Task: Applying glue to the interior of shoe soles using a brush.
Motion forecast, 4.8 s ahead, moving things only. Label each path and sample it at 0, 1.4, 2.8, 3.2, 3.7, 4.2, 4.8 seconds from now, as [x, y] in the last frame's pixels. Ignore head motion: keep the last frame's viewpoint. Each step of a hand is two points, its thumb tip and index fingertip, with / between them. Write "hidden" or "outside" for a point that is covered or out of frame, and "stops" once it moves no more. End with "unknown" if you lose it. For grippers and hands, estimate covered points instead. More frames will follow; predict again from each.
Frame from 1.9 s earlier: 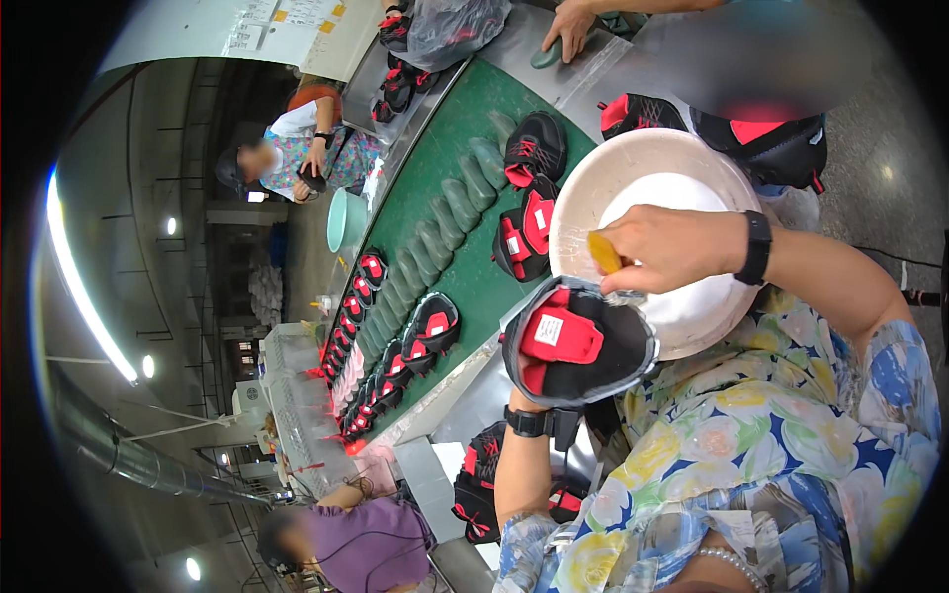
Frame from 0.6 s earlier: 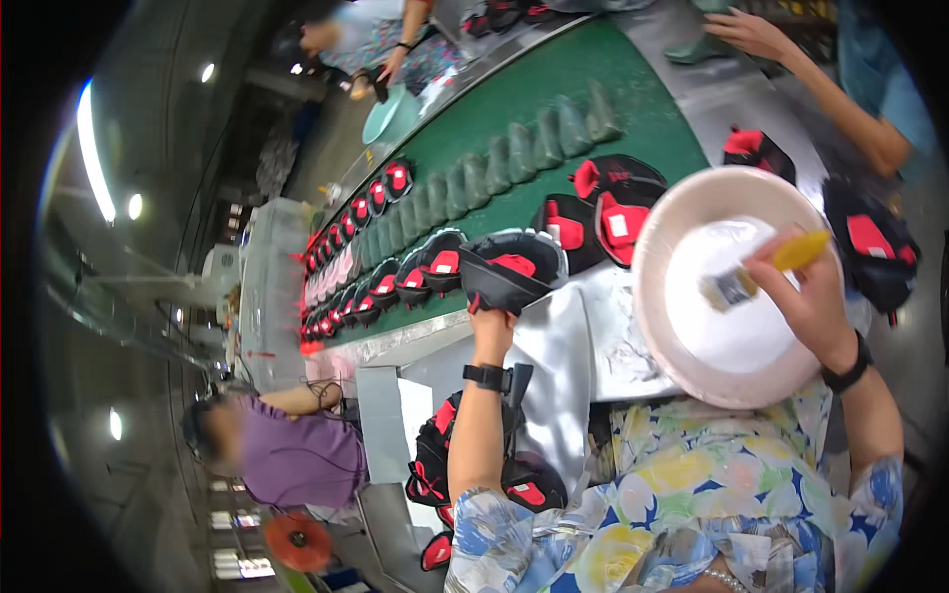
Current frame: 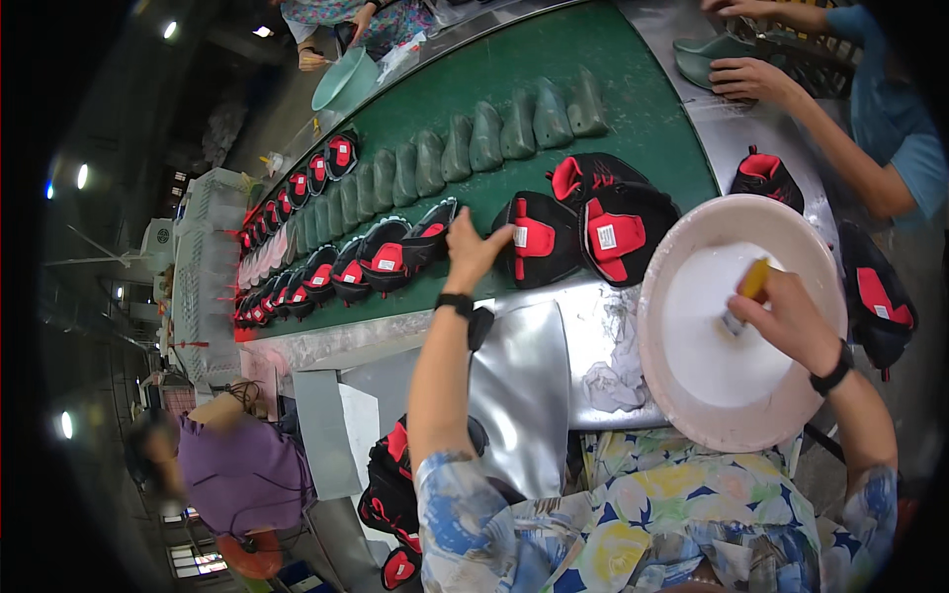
yellow-handled glue brush: [747, 294] [802, 257] [740, 390] [729, 353] [772, 301] [772, 370] [794, 316]
black and red shoe upper: [538, 239] [613, 296] [624, 381] [624, 358] [610, 374] [546, 296] [458, 225]
left hand: [498, 231]/[460, 215] [615, 296]/[598, 229] [621, 336]/[674, 341] [627, 333]/[671, 339] [559, 340]/[588, 321] [516, 303]/[529, 289] [444, 257]/[443, 245]
right hand: [733, 303]/[741, 300] [785, 276]/[800, 255] [725, 421]/[737, 387] [715, 373]/[727, 345] [748, 343]/[756, 320] [747, 400]/[758, 376] [779, 313]/[781, 311]

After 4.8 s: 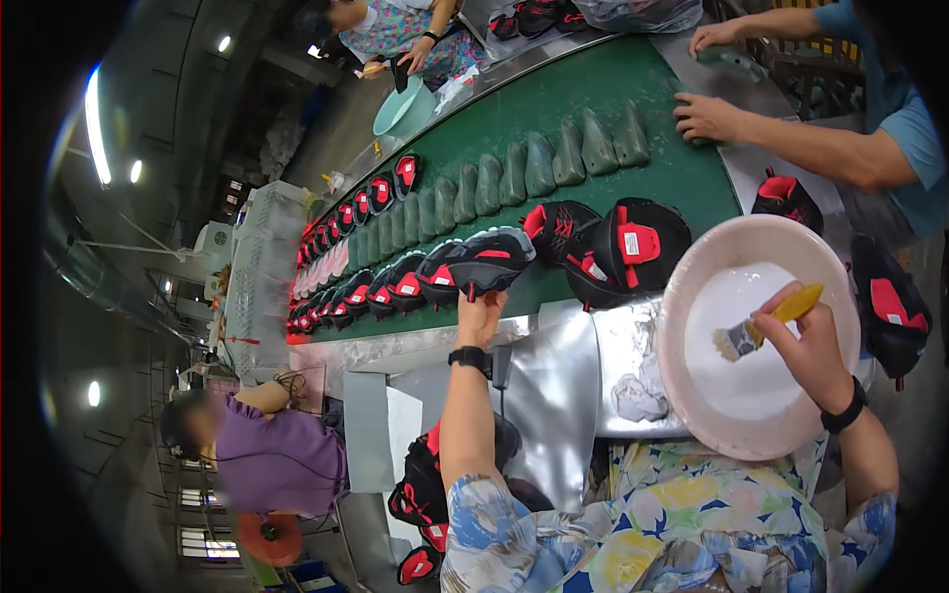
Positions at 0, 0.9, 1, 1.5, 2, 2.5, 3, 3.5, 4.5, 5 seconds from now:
yellow-handled glue brush: [768, 320] [776, 326] [774, 328] [776, 337] [768, 319] [724, 292] [786, 293] [793, 224] [766, 325] [757, 304]
black and red shoe upper: [489, 259] [479, 277] stops
black and red shoe upper: [560, 230] [486, 367] [556, 445] [556, 445] [556, 445] [556, 445] [556, 445] hidden hidden hidden
black and red shoe upper: [642, 245] [642, 245] [642, 245] [582, 265] [582, 403] stops
black and red shoe upper: [596, 276] [596, 276] [596, 276] [633, 249] [559, 307] [481, 366] stops
black and red shoe upper: hidden [621, 164] [621, 164] [621, 164] [614, 172] [607, 206] [620, 307] [683, 279] hidden hidden
left hand: [476, 286]/[475, 276] [458, 371]/[458, 342] [472, 385]/[468, 353] [553, 269]/[544, 256] [580, 217]/[583, 188] [593, 231]/[602, 211] [578, 290]/[583, 265] [592, 262]/[595, 224] unknown
right hand: [753, 319]/[756, 317] [769, 331]/[774, 325] [768, 335]/[773, 328] [766, 350]/[773, 340] [762, 333]/[768, 324] [719, 312]/[726, 306] [778, 307]/[784, 294] [778, 244]/[790, 234] [750, 345]/[763, 323] [747, 321]/[754, 303]

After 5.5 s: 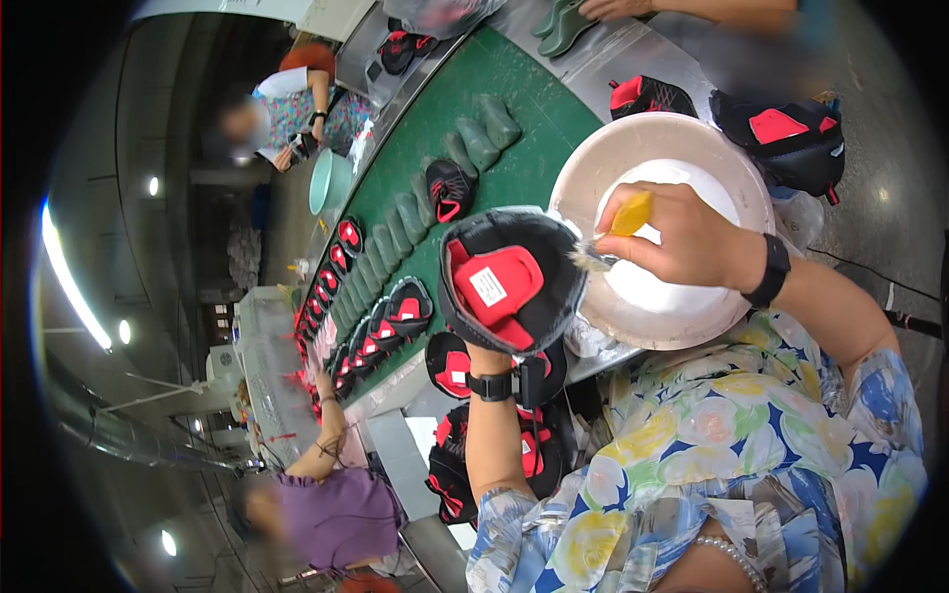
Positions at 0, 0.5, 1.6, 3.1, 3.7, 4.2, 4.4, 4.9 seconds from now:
yellow-handled glue brush: [617, 228] [633, 191] [679, 195] [646, 169] [605, 187] [628, 186] [626, 180] [631, 189]
black and red shoe upper: hidden [478, 266] [422, 277] stops
black and red shoe upper: [448, 190] [448, 190] [466, 195] [531, 200] [613, 266] [598, 258] [590, 262] [517, 240]
right hand: [608, 257]/[613, 238] [615, 210]/[620, 198] [668, 204]/[680, 197] [629, 175]/[633, 179] [601, 214]/[608, 190] [627, 214]/[633, 188] [627, 205]/[635, 180] [628, 214]/[634, 201]

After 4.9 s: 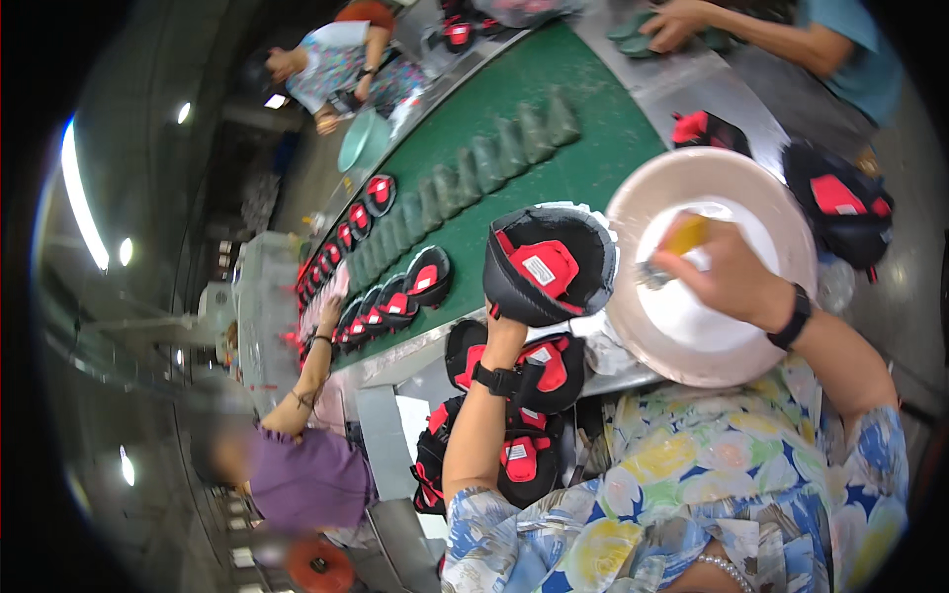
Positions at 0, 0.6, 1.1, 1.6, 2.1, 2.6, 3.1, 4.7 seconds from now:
yellow-handled glue brush: [673, 248] [702, 249] [687, 289] [719, 239] [696, 266] [690, 191] [713, 231] [740, 236]
black and red shoe upper: [469, 356] [469, 356] [478, 356] [518, 359] [517, 376] [539, 332] [645, 259] [633, 317]
black and red shoe upper: [549, 264] [438, 268] [448, 249] stops
left hand: [532, 286]/[529, 268] [447, 284]/[436, 277] [466, 357]/[451, 346] [490, 344]/[511, 321] [483, 392]/[503, 356] [490, 323]/[466, 281] [580, 272]/[553, 239] [572, 296]/[569, 265]
right hand: [665, 271]/[672, 259] [696, 244]/[703, 241] [683, 305]/[690, 292] [709, 258]/[721, 249] [695, 291]/[695, 271] [676, 223]/[681, 200] [697, 237]/[709, 233] [715, 277]/[726, 251]

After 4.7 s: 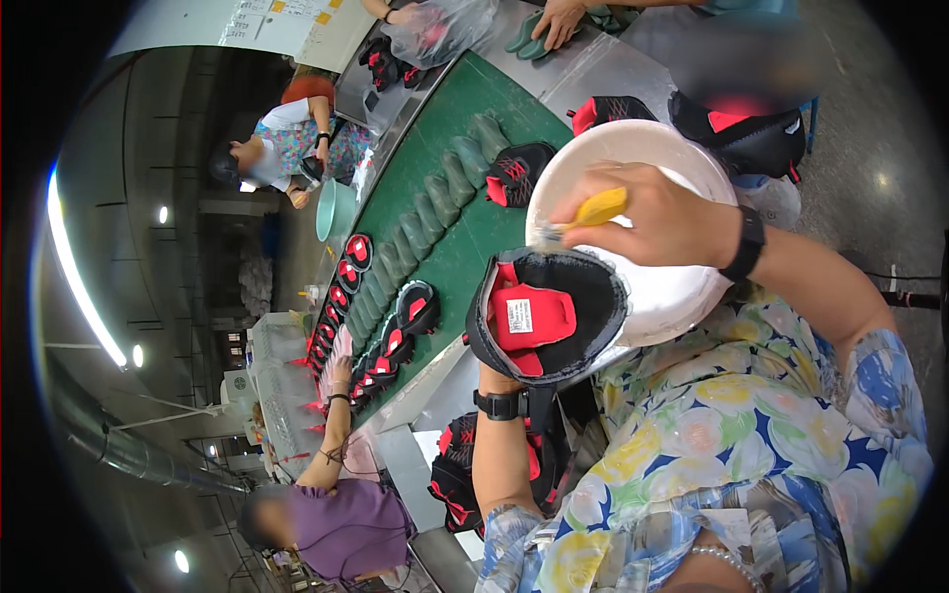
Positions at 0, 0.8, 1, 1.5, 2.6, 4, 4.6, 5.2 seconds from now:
yellow-handled glue brush: [584, 215] [612, 203] [609, 210] [663, 211] [599, 157] [573, 192] [621, 174] [602, 204]
black and red shoe upper: [546, 314] [470, 293] [445, 296] [429, 290] stops
black and red shoe upper: [517, 173] [517, 173] [517, 173] [517, 173] [542, 282] [586, 265] [589, 267] [548, 235]
left hand: [505, 312]/[501, 286] [479, 325]/[464, 311] [454, 315]/[444, 306] [432, 285]/[430, 271] [526, 308]/[530, 284] [581, 273]/[620, 272] [545, 261]/[566, 254] [555, 280]/[532, 253]
right hand: [572, 259]/[576, 233] [600, 221]/[603, 215] [599, 216]/[604, 211] [652, 219]/[664, 216] [587, 180]/[598, 170] [568, 206]/[571, 191] [612, 193]/[617, 173] [597, 215]/[602, 205]

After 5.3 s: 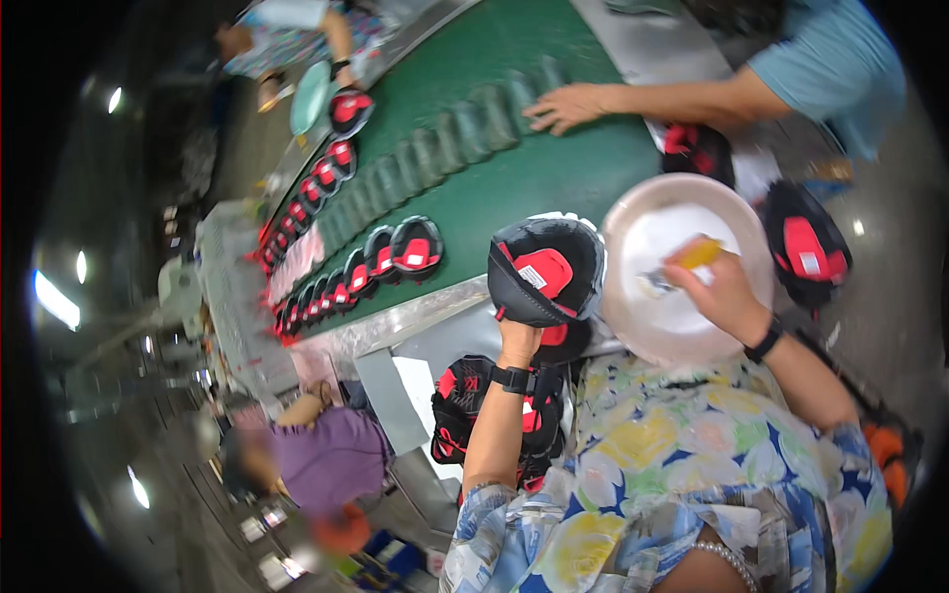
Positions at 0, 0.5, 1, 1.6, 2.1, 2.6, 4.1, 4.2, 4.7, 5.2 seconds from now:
yellow-handled glue brush: [682, 264] [711, 297] [679, 261] [672, 294] [709, 230] [704, 243] [683, 262] [690, 253] [693, 278] [734, 265]
black and red shoe upper: [560, 338] [560, 338] [563, 334] [565, 326] [564, 279] [646, 262] [659, 316] [660, 316] [602, 278] [508, 239]
black and red shoe upper: [546, 270] [452, 228] stops
left hand: [526, 295]/[519, 277] [444, 258]/[435, 249] [559, 334]/[535, 310] [580, 339]/[580, 321] [533, 299]/[536, 277] [606, 278]/[585, 249] [597, 288]/[616, 274] [600, 290]/[617, 274] [584, 280]/[582, 264] [503, 257]/[500, 245]
right hand: [671, 273]/[675, 267] [699, 296]/[705, 295] [669, 271]/[677, 270] [668, 304]/[675, 295] [703, 242]/[709, 235] [691, 242]/[704, 241] [671, 281]/[681, 268] [676, 275]/[686, 262] [680, 292]/[686, 279] [728, 265]/[732, 264]

